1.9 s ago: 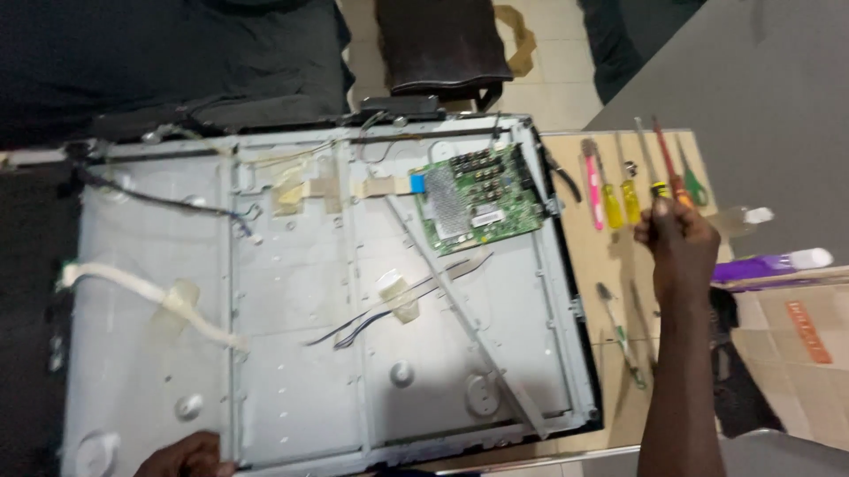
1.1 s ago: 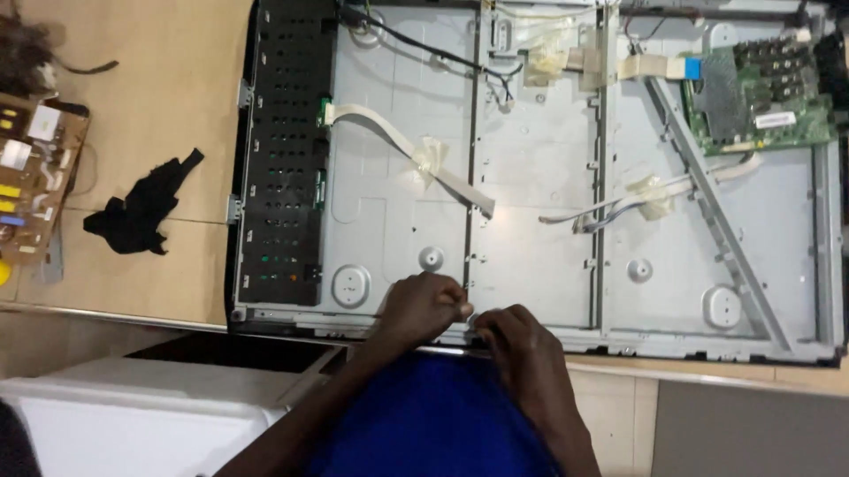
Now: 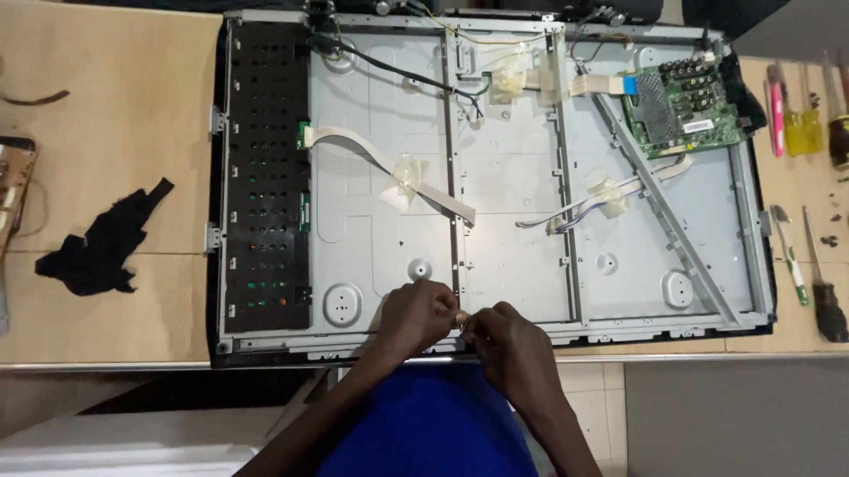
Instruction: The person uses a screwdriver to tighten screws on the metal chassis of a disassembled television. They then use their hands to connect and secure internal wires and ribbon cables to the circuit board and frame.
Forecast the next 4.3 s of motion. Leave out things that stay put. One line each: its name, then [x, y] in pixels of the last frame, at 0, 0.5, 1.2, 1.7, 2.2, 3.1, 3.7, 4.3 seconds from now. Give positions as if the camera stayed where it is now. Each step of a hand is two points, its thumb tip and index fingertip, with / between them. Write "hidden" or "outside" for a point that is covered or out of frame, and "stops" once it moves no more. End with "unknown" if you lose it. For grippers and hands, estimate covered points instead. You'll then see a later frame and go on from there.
right hand: [471, 333]/[479, 337] [479, 332]/[473, 336] [476, 336]/[474, 339] [469, 336]/[475, 337] [467, 335]/[479, 342] [466, 331]/[473, 338] [480, 347]/[465, 326] [467, 333]/[479, 334]

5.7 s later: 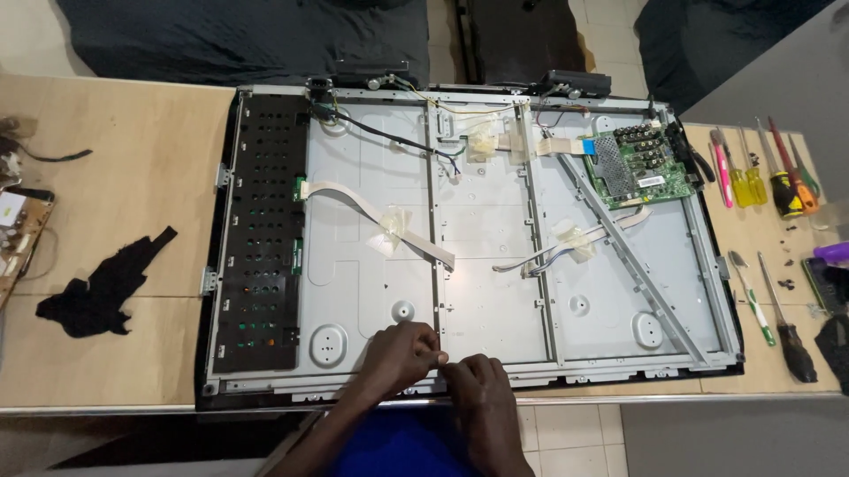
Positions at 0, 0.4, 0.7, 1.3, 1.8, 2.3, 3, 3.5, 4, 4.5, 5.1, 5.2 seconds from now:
black-handled screwdriver: [785, 323] [785, 323] [785, 323] [785, 323] [785, 323] [785, 323] hidden hidden [594, 406] [476, 393] [468, 387] [469, 393]
left hand: [445, 358]/[437, 355] [445, 358]/[437, 357] [445, 358]/[437, 357] [444, 359]/[437, 355] [449, 373]/[434, 359] [456, 372]/[441, 357] [455, 373]/[441, 361] [459, 369]/[439, 347] [447, 370]/[441, 365] [442, 373]/[443, 367] stops
right hand: [463, 391]/[445, 371] [443, 377]/[450, 378] [444, 376]/[452, 377] [449, 384]/[455, 377] [576, 366]/[581, 366] [809, 357]/[829, 350] outside/[830, 397] unknown

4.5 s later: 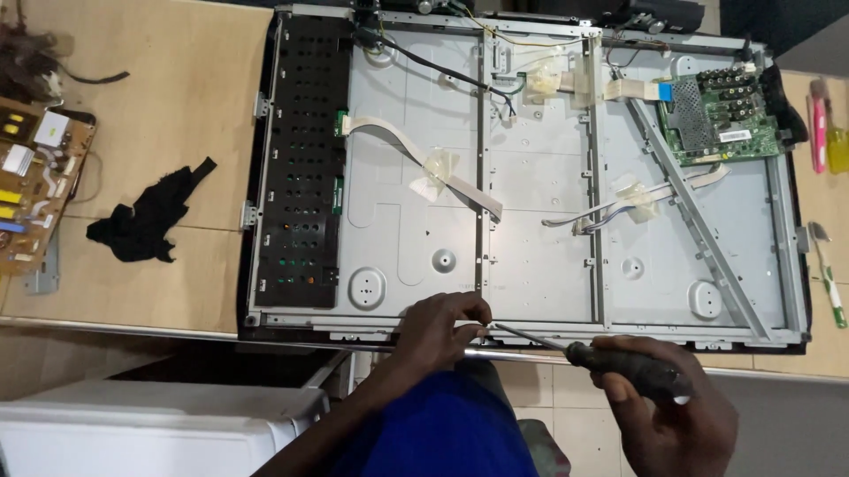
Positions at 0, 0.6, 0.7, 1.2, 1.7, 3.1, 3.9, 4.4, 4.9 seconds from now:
black-handled screwdriver: [593, 358] [574, 349] [571, 356] [569, 342] [535, 361] [525, 349] [530, 337] [538, 349] [555, 340]
left hand: [483, 329]/[485, 324] [482, 330]/[484, 325] [481, 330]/[485, 324] [477, 331]/[485, 324] [474, 334]/[487, 326] [484, 328]/[489, 322] [486, 304]/[476, 306] stops
right hand: [614, 370]/[612, 344] [594, 368]/[601, 341] [586, 382]/[585, 349] [576, 354]/[598, 324] [495, 347]/[508, 333] [496, 362]/[494, 324] [550, 350]/[522, 316] [512, 367]/[545, 325] [522, 339]/[564, 317]

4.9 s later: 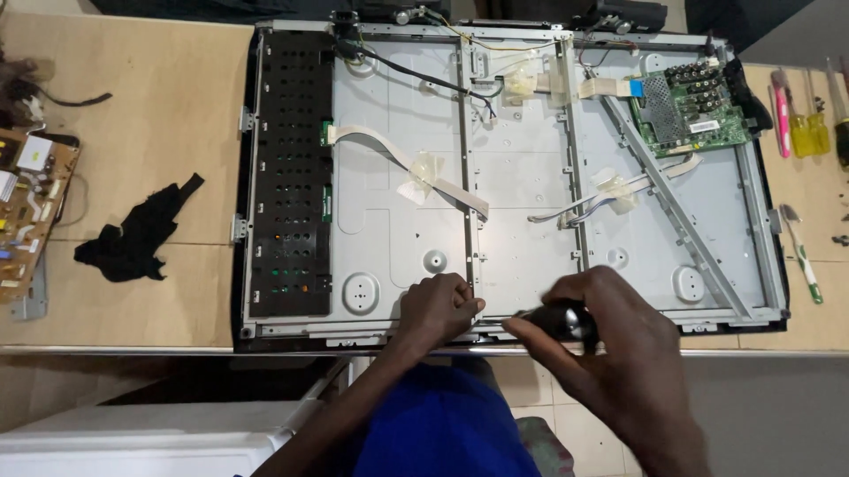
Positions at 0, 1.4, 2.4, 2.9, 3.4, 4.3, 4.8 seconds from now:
black-handled screwdriver: [541, 321] [509, 350] [523, 318] [487, 336] [481, 332] [482, 331] [503, 318]
right hand: [513, 328]/[551, 303] [513, 370]/[503, 358] [505, 307]/[566, 312] [496, 378]/[500, 361] [508, 365]/[452, 310] [491, 361]/[495, 341] [518, 334]/[509, 317]

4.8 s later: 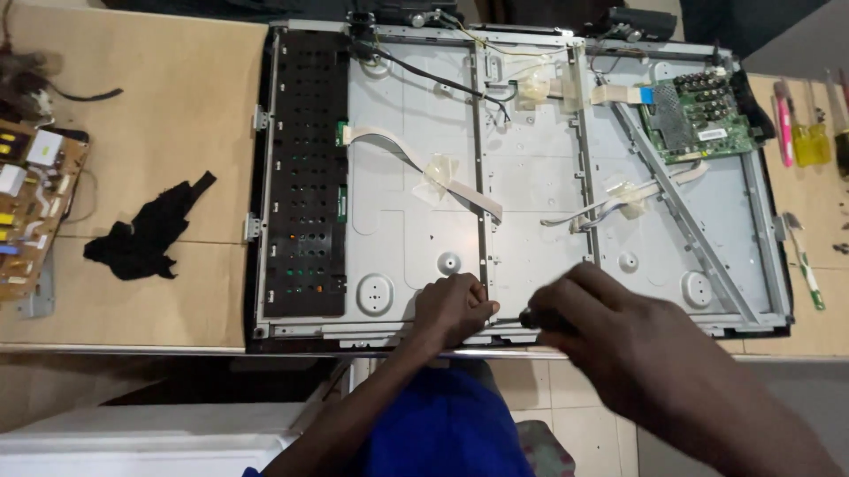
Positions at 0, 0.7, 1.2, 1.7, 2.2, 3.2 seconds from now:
black-handled screwdriver: [531, 319] [523, 331] [520, 362] [538, 331] [543, 329] [592, 330]
right hand: [546, 336]/[537, 318] [533, 364]/[551, 350] [535, 382]/[490, 364] [506, 321]/[553, 321] [524, 350]/[546, 314] [576, 328]/[620, 316]

